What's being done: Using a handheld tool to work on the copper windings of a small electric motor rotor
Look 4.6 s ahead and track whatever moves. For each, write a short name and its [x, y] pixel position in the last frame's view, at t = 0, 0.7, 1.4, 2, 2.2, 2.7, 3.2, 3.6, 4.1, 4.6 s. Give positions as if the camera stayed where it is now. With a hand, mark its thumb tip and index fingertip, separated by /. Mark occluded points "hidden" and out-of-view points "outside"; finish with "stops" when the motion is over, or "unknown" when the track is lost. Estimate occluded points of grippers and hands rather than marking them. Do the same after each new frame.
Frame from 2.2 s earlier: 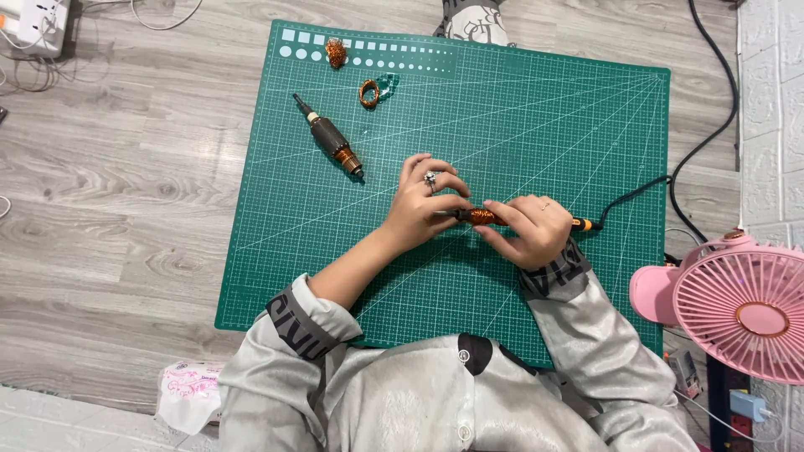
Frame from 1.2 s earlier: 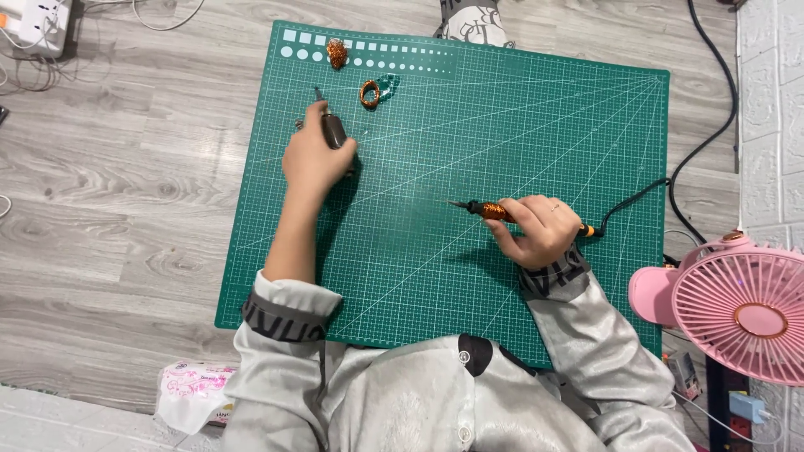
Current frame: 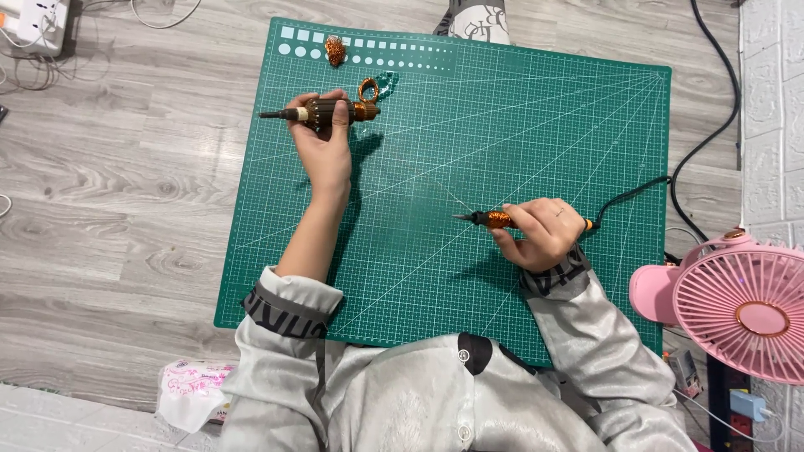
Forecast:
motor rotor with copper windings: [324, 113] [325, 121] [351, 144] [352, 157] [356, 150] [361, 144] [381, 157] [406, 170] stops
black and orange soldering iron wrapped in copper wire: [524, 221] [526, 225] [554, 216] [551, 214] [547, 214] [532, 227] [569, 230] [624, 196] [619, 203] [617, 211]
left hand: [341, 102]/[314, 98] [321, 101]/[314, 112] [344, 101]/[331, 110] [371, 177]/[377, 158] [379, 160]/[376, 140] [387, 147]/[374, 131] [404, 161]/[399, 145] [429, 189]/[433, 175] [428, 177]/[425, 173] [428, 166]/[424, 167]
right hand: [494, 230]/[503, 203] [495, 238]/[502, 212] [530, 227]/[539, 202] [530, 220]/[540, 199] [522, 222]/[535, 201] [506, 237]/[513, 212] [550, 243]/[553, 215] [625, 199]/[627, 186] [616, 208]/[619, 193] [614, 220]/[619, 200]

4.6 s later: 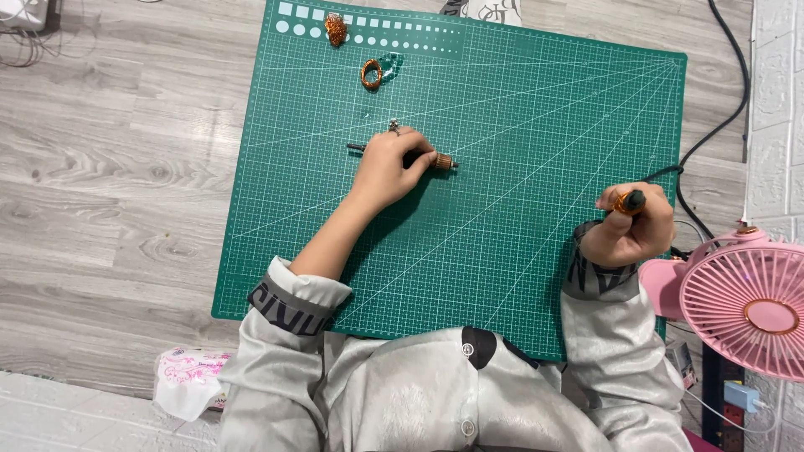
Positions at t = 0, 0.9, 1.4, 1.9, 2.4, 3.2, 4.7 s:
motor rotor with copper windings: [407, 157] [409, 170] [411, 174] [412, 176] [411, 188] [314, 105] [160, 179]
black and orange soldering iron wrapped in copper wire: [624, 206] [628, 211] [624, 209] [629, 218] [667, 221] [660, 200] [666, 178]
left hand: [430, 155]/[426, 156] [418, 131]/[413, 137] [434, 176]/[433, 166] [444, 169]/[431, 163] [432, 194]/[452, 184] [335, 113]/[323, 80] [151, 182]/[161, 121]
right hand: [622, 215]/[627, 195] [634, 222]/[632, 203] [627, 222]/[627, 203] [634, 231]/[639, 211] [682, 235]/[707, 210] [671, 213]/[669, 190] [678, 185]/[673, 170]

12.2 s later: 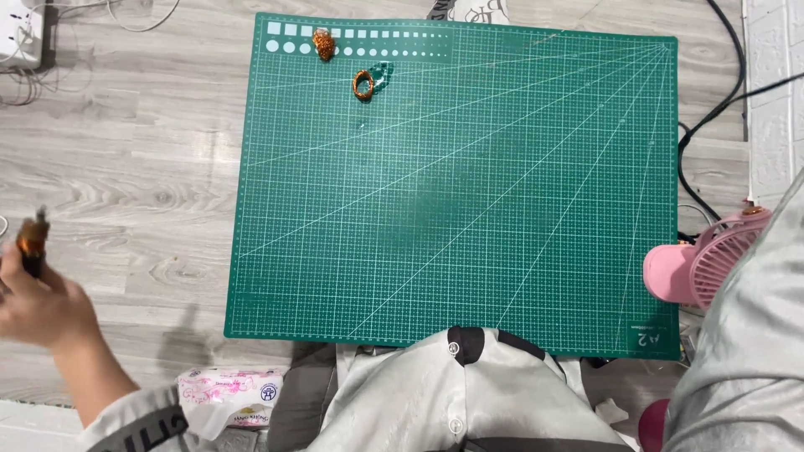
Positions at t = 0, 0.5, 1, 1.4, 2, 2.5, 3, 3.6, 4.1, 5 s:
motor rotor with copper windings: [31, 257] [144, 185] [257, 112] [308, 118] stops
black and orange soldering iron wrapped in copper wire: hidden hidden [783, 64] [663, 83] [568, 117] [518, 159] [529, 206] [511, 220] [516, 207] [506, 186]

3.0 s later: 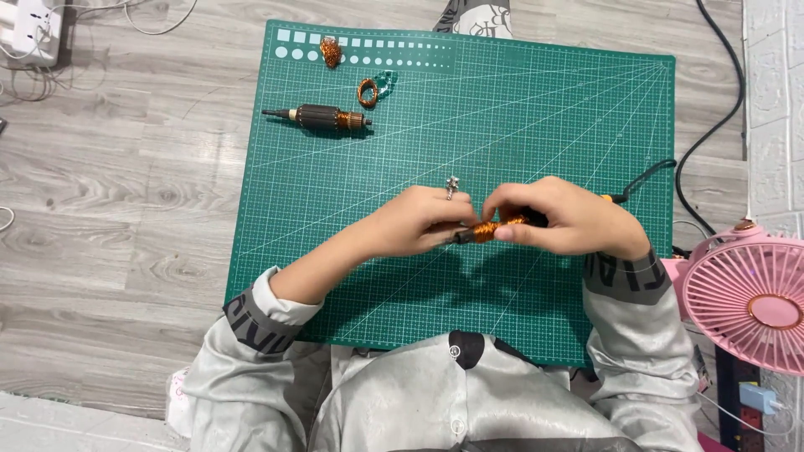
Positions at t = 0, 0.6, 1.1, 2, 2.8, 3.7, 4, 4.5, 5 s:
black and orange soldering iron wrapped in copper wire: [530, 217] [513, 230] [518, 218] [509, 197] [512, 224] [505, 188] [505, 187] [505, 196] [545, 165]
left hand: [468, 227]/[474, 231] [458, 227]/[443, 220] [459, 207]/[454, 203] [449, 201]/[459, 193] [446, 218]/[424, 215] [449, 196]/[454, 189] [449, 198]/[455, 202] [456, 202]/[443, 212] [438, 195]/[432, 197]
right hand: [494, 230]/[496, 226] [491, 235]/[483, 234] [476, 220]/[480, 212] [477, 195]/[463, 171] [459, 240]/[472, 237] [460, 183]/[459, 163] [460, 201]/[460, 160] [458, 201]/[455, 186] [508, 154]/[504, 145]

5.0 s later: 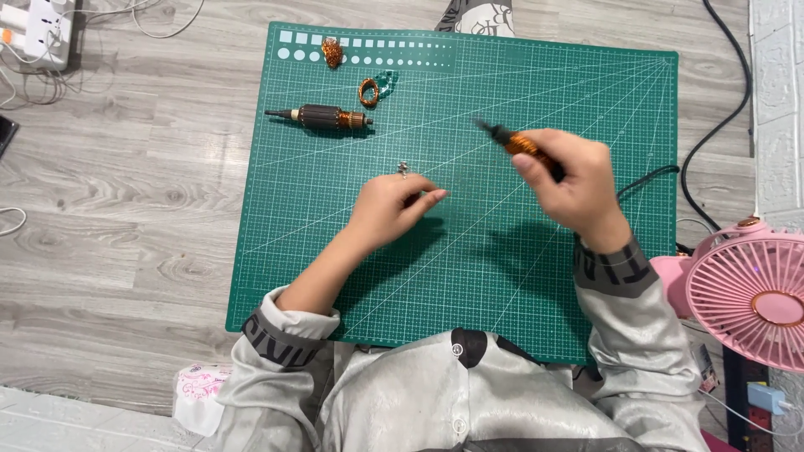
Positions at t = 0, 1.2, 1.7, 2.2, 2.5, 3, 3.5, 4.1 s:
black and orange soldering iron wrapped in copper wire: [548, 163] [733, 134] [750, 138] [759, 142] [764, 144] [746, 138] [618, 130] [591, 160]
left hand: [440, 193]/[434, 195] [207, 106]/[219, 117] [203, 107]/[218, 117] [196, 109]/[216, 117] [202, 112]/[219, 121] [204, 138]/[197, 114] [244, 139]/[233, 129] [515, 127]/[522, 142]
right hand: [510, 152]/[506, 143] [803, 88]/[775, 68] outside/[770, 116] unknown

